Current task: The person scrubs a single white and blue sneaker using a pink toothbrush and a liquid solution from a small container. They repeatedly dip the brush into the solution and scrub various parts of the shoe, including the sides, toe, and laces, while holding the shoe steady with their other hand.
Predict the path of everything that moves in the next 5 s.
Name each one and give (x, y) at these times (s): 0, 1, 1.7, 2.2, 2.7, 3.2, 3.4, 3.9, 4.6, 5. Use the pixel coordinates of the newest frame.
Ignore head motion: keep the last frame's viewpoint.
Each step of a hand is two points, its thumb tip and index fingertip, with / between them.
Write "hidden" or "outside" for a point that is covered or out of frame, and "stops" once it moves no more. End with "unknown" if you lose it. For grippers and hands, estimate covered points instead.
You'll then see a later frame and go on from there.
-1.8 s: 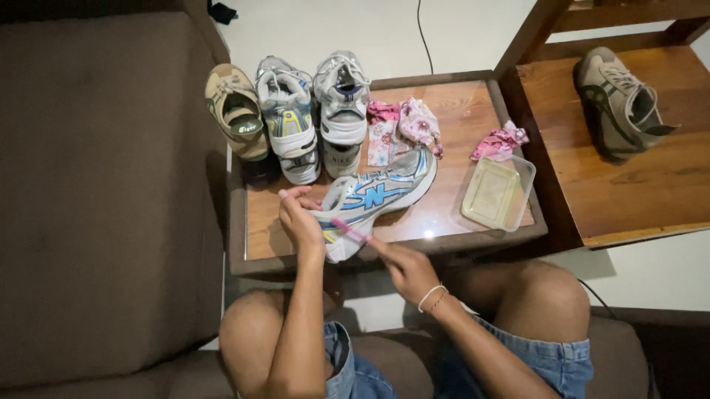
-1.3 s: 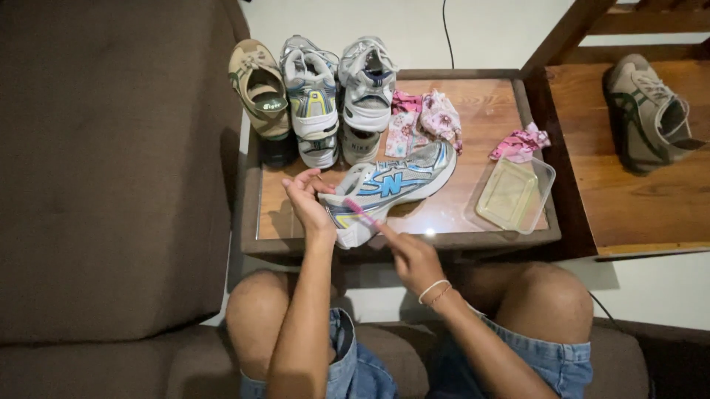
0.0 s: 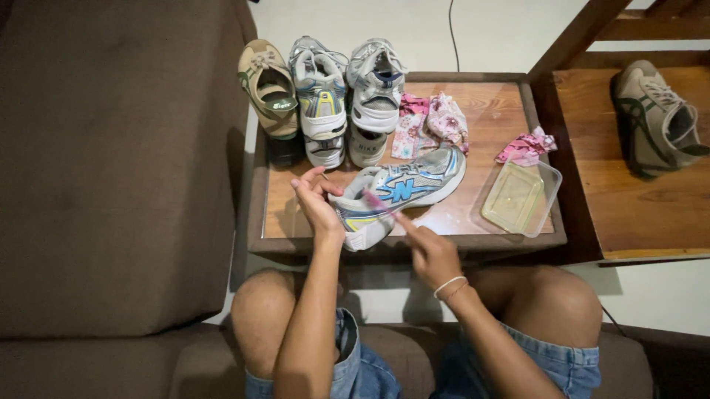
pink toothbrush: (386, 208) (412, 214) (429, 211) (408, 212) (435, 190) (427, 191) (412, 208) (409, 206) (397, 224) (427, 204)
left hand: (292, 182)/(322, 169) (323, 173)/(343, 176) (318, 172)/(339, 173) (321, 173)/(342, 175) (326, 174)/(344, 178) (328, 176)/(347, 179) (328, 175)/(347, 178) (325, 174)/(345, 176) (322, 174)/(341, 175) (319, 175)/(338, 175)
right hand: (414, 239)/(396, 218) (425, 244)/(416, 233) (442, 239)/(436, 220) (426, 240)/(418, 221) (451, 224)/(442, 199) (451, 230)/(440, 202) (437, 235)/(419, 211) (433, 240)/(419, 218) (425, 249)/(415, 229) (444, 242)/(438, 218)

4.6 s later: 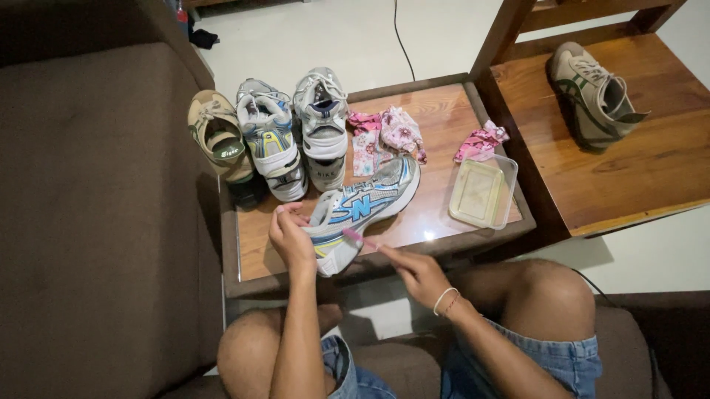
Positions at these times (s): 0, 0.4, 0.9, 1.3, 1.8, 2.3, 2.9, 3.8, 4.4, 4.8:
pink toothbrush: (366, 242) (393, 216) (342, 254) (366, 215) (340, 248) (335, 238) (482, 193) (378, 226) (357, 229) (401, 209)
left hand: (280, 209)/(301, 205) (279, 210)/(298, 206) (277, 209)/(298, 204) (265, 212)/(297, 202) (257, 218)/(290, 203) (256, 220)/(288, 201) (266, 211)/(294, 202) (290, 209)/(311, 209) stops
right hand: (398, 260)/(384, 243) (417, 249)/(406, 227) (375, 271)/(354, 257) (393, 246)/(378, 226) (372, 266)/(353, 250) (368, 259)/(349, 245) (489, 228)/(487, 202) (411, 259)/(393, 234) (386, 259)/(369, 237) (424, 235)/(413, 218)

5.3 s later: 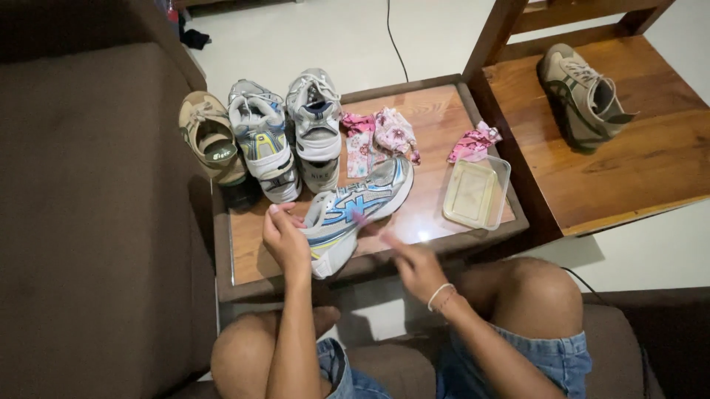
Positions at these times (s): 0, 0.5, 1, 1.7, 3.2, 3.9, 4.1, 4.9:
pink toothbrush: (374, 228) (383, 215) (338, 249) (332, 242) (415, 210) (478, 200) (478, 196) (407, 204)
left hand: (272, 208)/(294, 207) (273, 211)/(294, 208) (261, 216)/(293, 205) (248, 224)/(277, 204) (271, 209)/(289, 206) (275, 213)/(295, 208) stops
right hand: (394, 257)/(383, 241) (402, 243)/(393, 227) (373, 267)/(354, 254) (369, 260)/(347, 246) (429, 236)/(423, 222) (489, 233)/(478, 207) (486, 232)/(477, 206) (427, 237)/(414, 211)

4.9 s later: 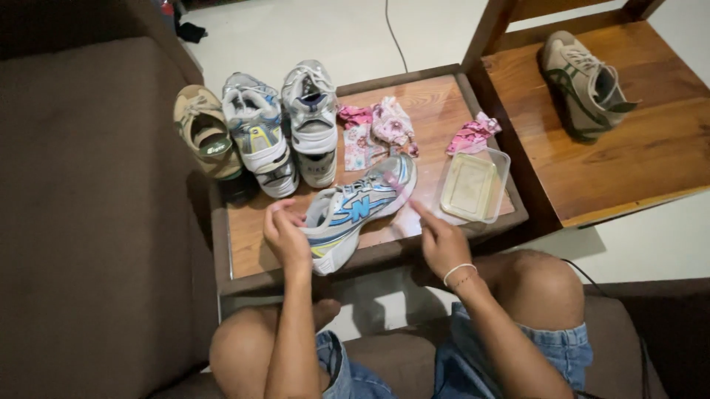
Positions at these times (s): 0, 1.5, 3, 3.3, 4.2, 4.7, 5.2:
pink toothbrush: (406, 196) (375, 230) (453, 187) (379, 223) (346, 237) (370, 213) (394, 215)
left hand: (277, 208)/(294, 202) (280, 208)/(294, 203) (278, 210)/(289, 203) (271, 211)/(280, 204) (276, 207)/(292, 201) stops
right hand: (426, 229)/(413, 203) (394, 258)/(381, 241) (465, 223)/(459, 196) (406, 245)/(394, 223) (385, 261)/(362, 244) (394, 245)/(377, 221) (411, 243)/(401, 231)

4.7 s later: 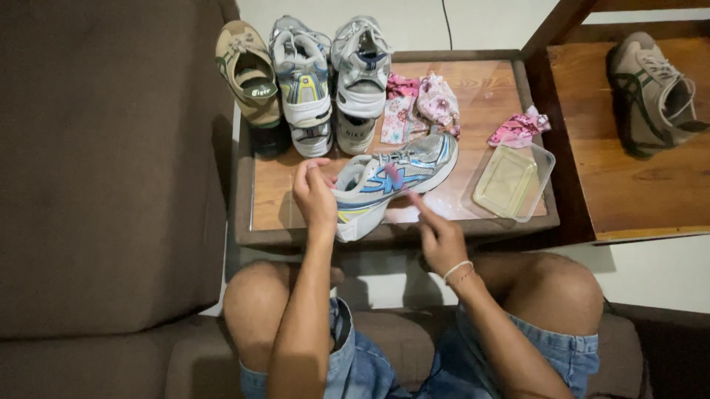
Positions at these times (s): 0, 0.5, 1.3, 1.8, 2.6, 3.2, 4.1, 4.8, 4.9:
pink toothbrush: (404, 187) (426, 194) (413, 203) (434, 185) (363, 214) (369, 201) (518, 189) (419, 195) (406, 206)
left hand: (313, 165)/(327, 162) (314, 164)/(329, 159) (310, 165)/(326, 160) (307, 165)/(323, 160) (283, 167)/(317, 160) (278, 170)/(316, 155) (300, 165)/(324, 160) stops
right hand: (422, 223)/(411, 197) (438, 225)/(431, 211) (427, 238)/(419, 227) (445, 219)/(440, 196) (393, 239)/(375, 221) (392, 225)/(375, 207) (523, 224)/(520, 199) (435, 229)/(423, 215) (430, 238)/(421, 225)

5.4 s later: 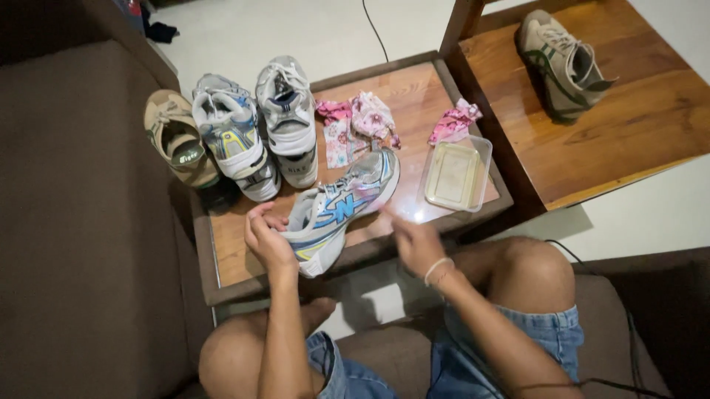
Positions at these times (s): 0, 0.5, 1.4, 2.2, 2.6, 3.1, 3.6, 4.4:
pink toothbrush: (383, 207) (385, 204) (350, 233) (345, 225) (334, 237) (344, 228) (376, 198) (336, 237)
right hand: (395, 231)/(386, 220) (405, 227)/(395, 216) (380, 252)/(366, 244) (364, 252)/(351, 241) (376, 251)/(358, 243) (376, 250)/(354, 237) (400, 230)/(387, 208) (366, 259)/(343, 242)

